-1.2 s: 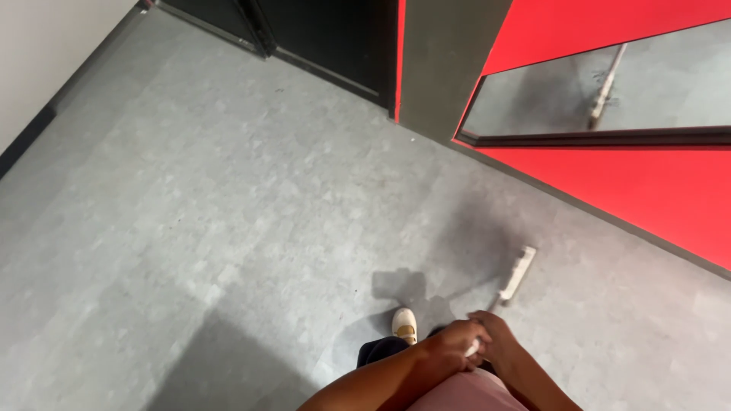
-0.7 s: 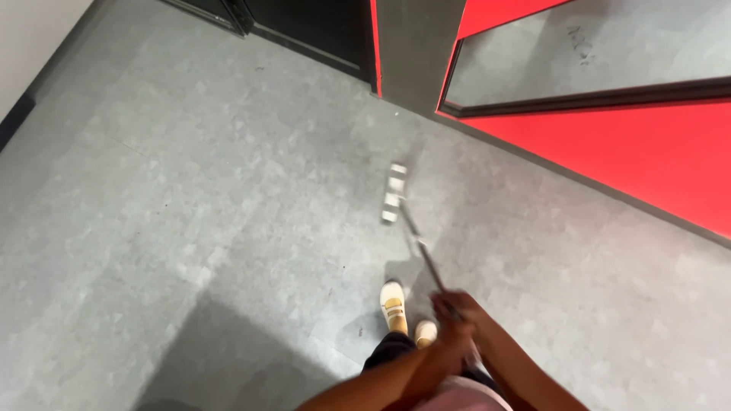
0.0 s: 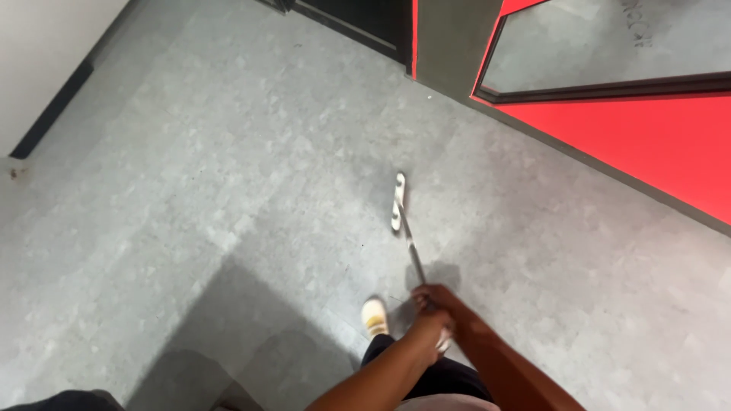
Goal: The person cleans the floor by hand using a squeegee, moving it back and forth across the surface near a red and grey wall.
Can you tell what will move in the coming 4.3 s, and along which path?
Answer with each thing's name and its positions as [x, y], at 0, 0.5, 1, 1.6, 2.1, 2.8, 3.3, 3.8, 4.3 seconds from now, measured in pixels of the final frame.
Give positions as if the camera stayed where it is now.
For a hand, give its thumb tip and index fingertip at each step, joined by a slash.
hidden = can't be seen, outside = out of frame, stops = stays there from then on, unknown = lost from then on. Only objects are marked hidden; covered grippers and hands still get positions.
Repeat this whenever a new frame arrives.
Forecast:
long-handled floor squeegee with white head: [410, 241] [474, 297] [389, 260] [350, 295] [423, 326] [312, 295] [271, 328] [356, 298] [278, 275]
left hand: [454, 322]/[452, 325] [454, 360]/[448, 371] [422, 357]/[423, 362] [372, 367]/[367, 377] [406, 410]/outside [345, 383]/[340, 391] [292, 385]/[290, 384] [350, 379]/[355, 368] [308, 336]/[310, 335]
right hand: [419, 294]/[426, 303] [439, 332]/[440, 340] [391, 314]/[396, 323] [348, 339]/[348, 349] [392, 370]/[394, 379] [321, 349]/[328, 358] [275, 370]/[279, 376] [338, 343]/[340, 350] [288, 313]/[295, 315]

